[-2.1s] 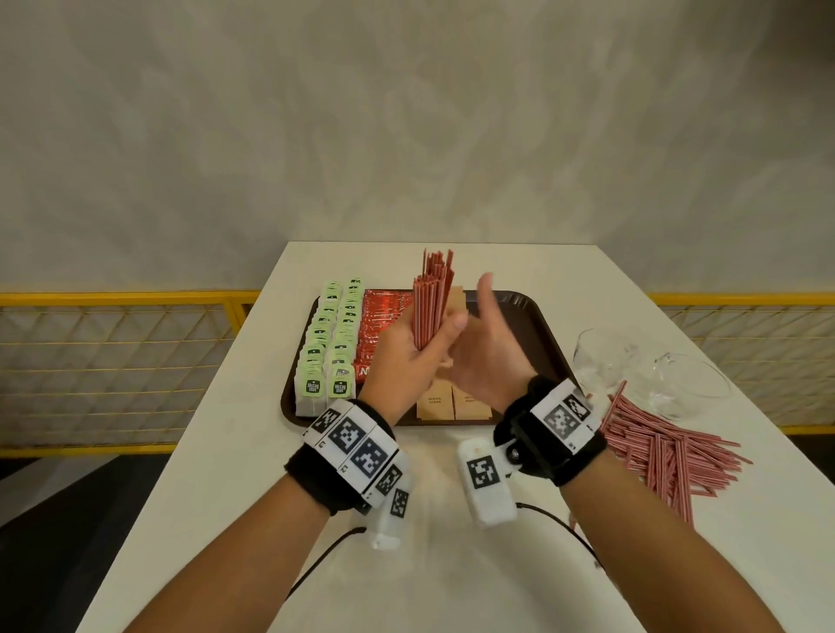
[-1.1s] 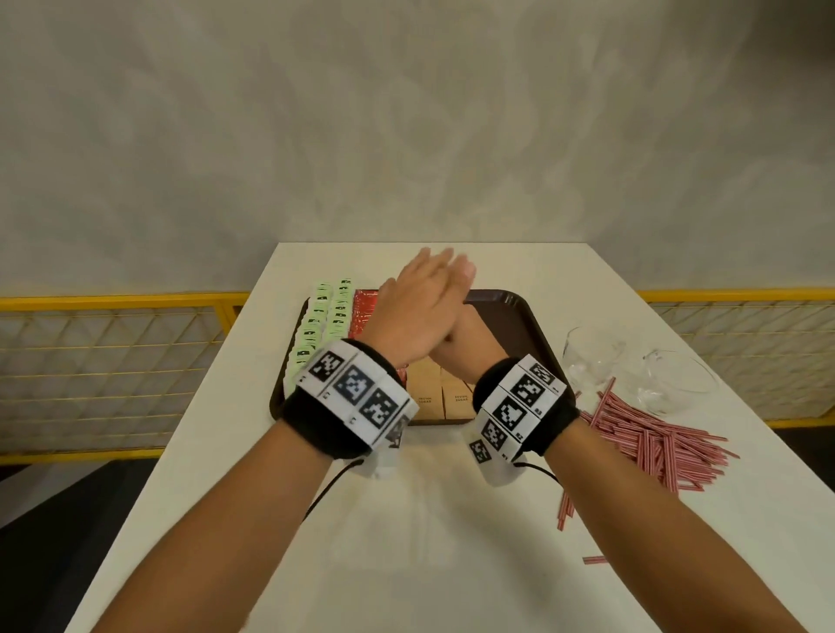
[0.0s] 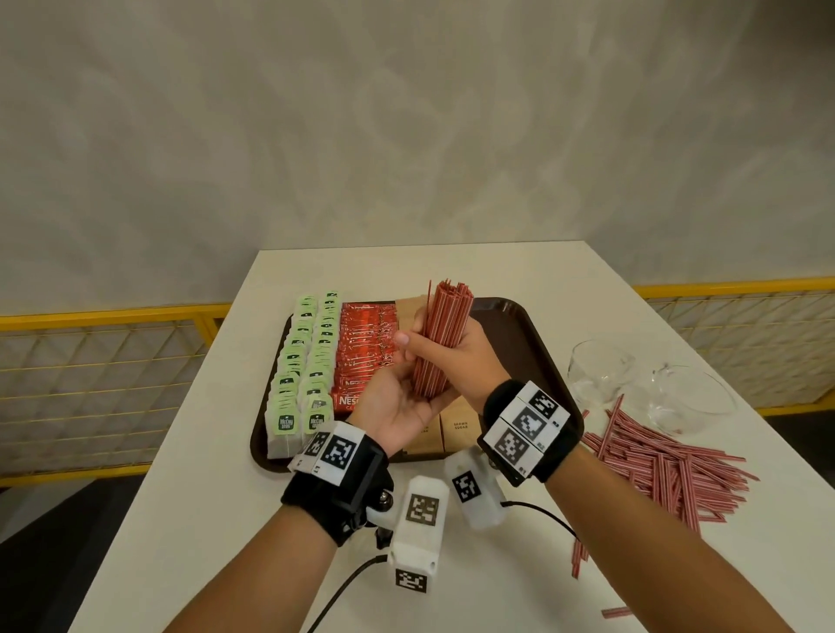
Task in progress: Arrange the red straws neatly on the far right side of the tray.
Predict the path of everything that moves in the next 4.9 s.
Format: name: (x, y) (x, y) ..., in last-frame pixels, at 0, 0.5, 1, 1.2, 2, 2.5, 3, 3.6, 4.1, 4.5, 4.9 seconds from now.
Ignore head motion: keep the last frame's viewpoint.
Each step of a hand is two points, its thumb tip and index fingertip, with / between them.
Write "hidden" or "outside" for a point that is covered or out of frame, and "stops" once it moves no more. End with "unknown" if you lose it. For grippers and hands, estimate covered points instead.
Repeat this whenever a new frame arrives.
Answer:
bundle of red straws: (440, 339) (472, 319) (467, 318) (462, 315) (465, 331) stops
bundle of red straws: (671, 471) hidden hidden hidden hidden hidden hidden hidden (661, 486) (658, 485) (636, 474)
left hand: (415, 349)/(442, 337) (445, 346)/(446, 342) (446, 466)/(460, 452) (449, 465)/(461, 456) (458, 444)/(471, 433) (477, 445)/(482, 435) (480, 441)/(484, 433) (562, 472)/(551, 450) (661, 568)/(599, 481) (685, 561)/(613, 479) (648, 527)/(603, 483)
right hand: (400, 338)/(411, 335) (452, 315)/(459, 327) (463, 338)/(472, 319) (468, 346)/(473, 330) (476, 330)/(474, 329) (476, 367)/(480, 364) (482, 353)/(486, 355) (559, 361)/(541, 363) (671, 525)/(664, 503) (681, 488)/(673, 465) (665, 502)/(648, 497)

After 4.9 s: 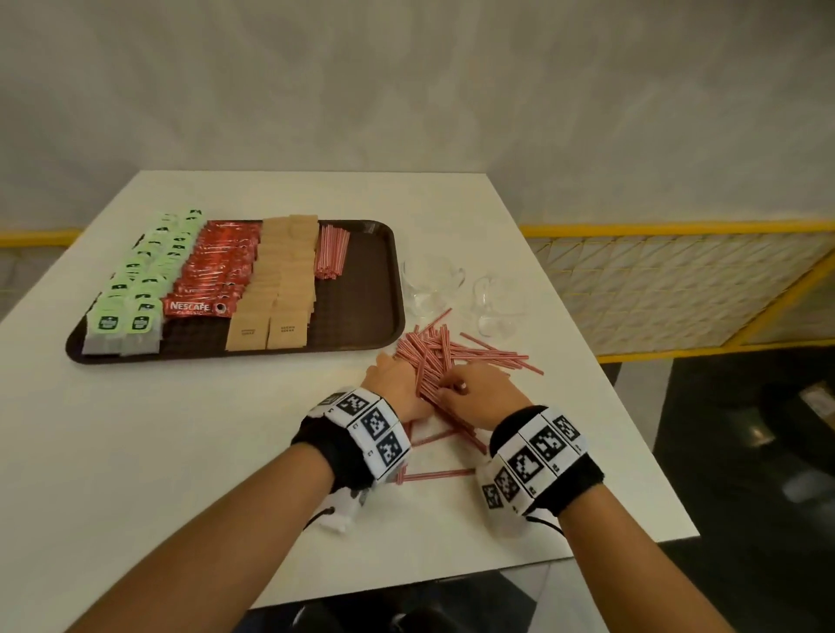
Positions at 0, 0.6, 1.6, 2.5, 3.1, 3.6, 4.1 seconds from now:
bundle of red straws: (429, 365) (433, 364) (412, 386) (449, 364) (455, 327) (330, 320) (236, 313)
left hand: (431, 409)/(412, 378) (399, 368)/(396, 372) (392, 402)/(405, 389) (398, 282)/(395, 268) (312, 280)/(346, 276) (314, 339)/(357, 328) (230, 320)/(273, 312)
right hand: (441, 385)/(438, 385) (423, 382)/(460, 348) (394, 400)/(424, 387) (428, 357)/(430, 366) (424, 288)/(428, 307) (276, 316)/(302, 318) (171, 314)/(200, 326)

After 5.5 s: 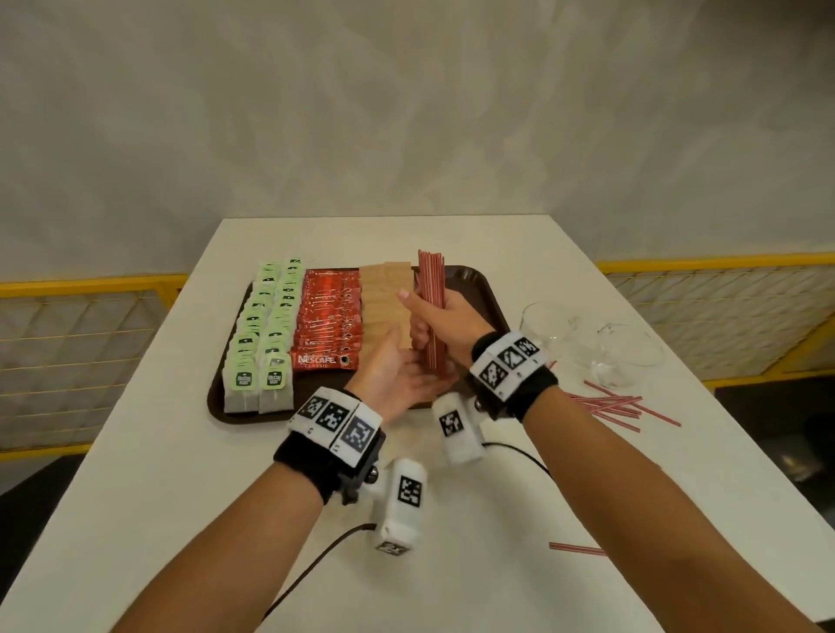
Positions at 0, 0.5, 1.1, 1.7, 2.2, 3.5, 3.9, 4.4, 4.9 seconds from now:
bundle of red straws: (432, 311) (461, 291) (451, 296) (453, 287) (453, 292) (470, 299) stops
bundle of red straws: (605, 406) (605, 406) (605, 406) (605, 406) (605, 406) (577, 446) (579, 449) (590, 453) (619, 465)
left hand: (403, 318)/(441, 342) (469, 392)/(467, 379) (467, 392)/(467, 392) (471, 395)/(477, 392) (477, 396)/(476, 389) (588, 477)/(560, 398) (571, 532)/(562, 405) (548, 484)/(546, 392) (574, 474)/(576, 407)
right hand: (399, 292)/(415, 307) (456, 296)/(463, 286) (457, 290)/(465, 285) (448, 313)/(446, 317) (465, 295)/(468, 306) (599, 410)/(585, 394) (581, 411)/(570, 397) (546, 443)/(556, 397) (601, 506)/(569, 390)

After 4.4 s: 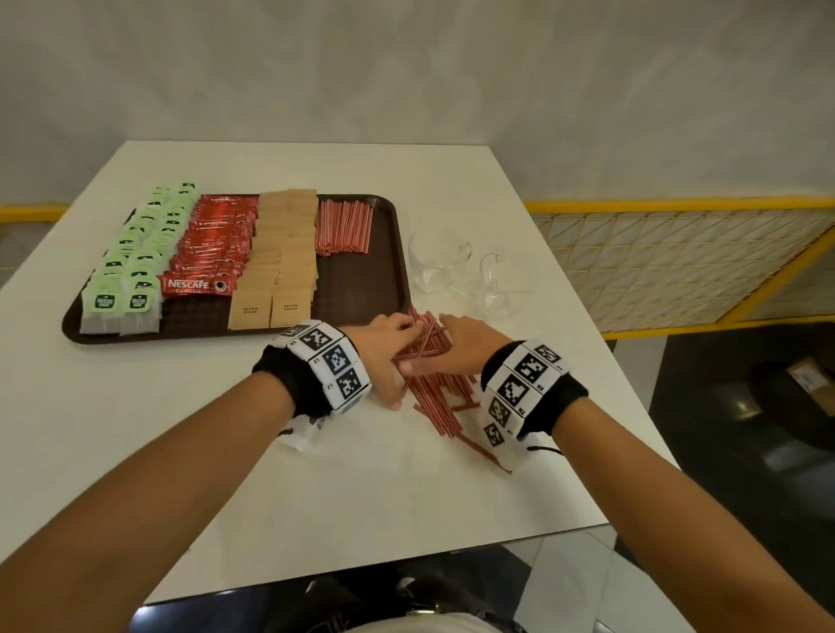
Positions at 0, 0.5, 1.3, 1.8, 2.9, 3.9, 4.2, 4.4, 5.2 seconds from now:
bundle of red straws: (433, 372) (456, 383) (450, 376) (457, 392) (445, 367) (429, 369) (449, 324) (479, 296) (376, 275)
left hand: (403, 404)/(422, 319) (429, 394)/(449, 334) (429, 442)/(445, 324) (423, 400)/(444, 322) (432, 385)/(457, 362) (434, 378)/(427, 372) (426, 276)/(407, 230) (389, 207)/(375, 219) (360, 319)/(388, 302)
right hand: (400, 364)/(433, 324) (444, 422)/(441, 316) (445, 365)/(443, 332) (455, 362)/(467, 333) (456, 398)/(461, 368) (444, 370)/(445, 356) (451, 341)/(451, 338) (458, 296)/(464, 301) (338, 295)/(348, 287)

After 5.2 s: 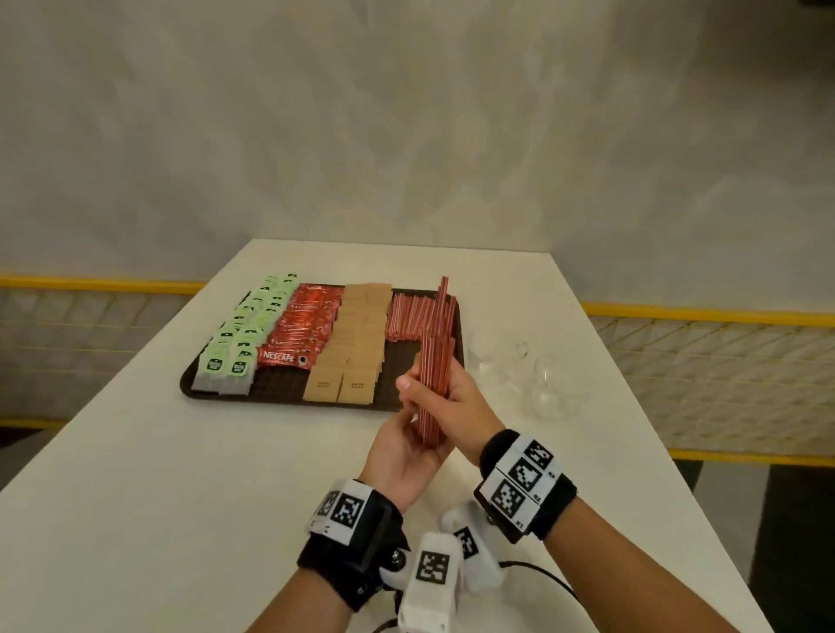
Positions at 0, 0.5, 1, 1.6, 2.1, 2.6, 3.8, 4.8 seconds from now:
bundle of red straws: (434, 365) (354, 376) (313, 341) (301, 344) (337, 327) (438, 326) (441, 323) (439, 309)
left hand: (416, 404)/(443, 391) (331, 383)/(358, 370) (284, 357)/(299, 357) (275, 264)/(303, 271) (297, 319)/(326, 323) (377, 348)/(389, 345) (416, 413)/(415, 402) (413, 413)/(417, 403)
right hand: (400, 380)/(410, 374) (292, 365)/(293, 363) (242, 329)/(262, 356) (257, 346)/(249, 351) (269, 287)/(283, 316) (393, 310)/(402, 329) (425, 316)/(431, 311) (394, 334)/(397, 341)

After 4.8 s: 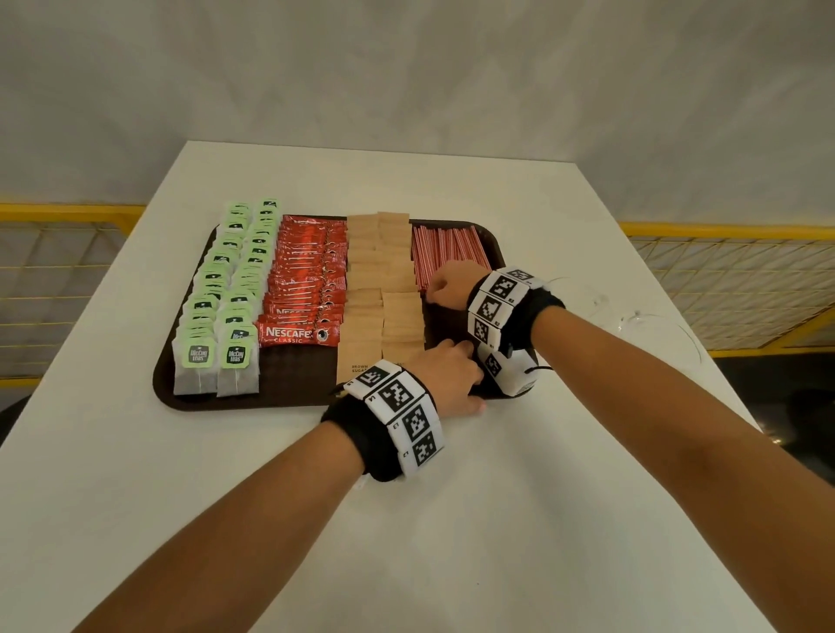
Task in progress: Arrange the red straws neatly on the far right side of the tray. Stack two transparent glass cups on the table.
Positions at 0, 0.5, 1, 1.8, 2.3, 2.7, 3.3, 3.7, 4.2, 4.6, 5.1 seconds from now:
left hand: (487, 401)/(478, 380) (485, 401)/(476, 379) (483, 399)/(475, 376) (502, 395)/(493, 402) (543, 377)/(548, 351) (266, 328)/(237, 292) (164, 372)/(164, 369) (177, 360)/(169, 368) (174, 356)/(170, 359) stops
right hand: (432, 289)/(432, 295) (474, 255)/(473, 252) (461, 268)/(462, 271) (510, 359)/(494, 344) (571, 398)/(558, 391) (509, 368)/(528, 344) (507, 369)/(522, 352) (509, 359)/(520, 345) stops

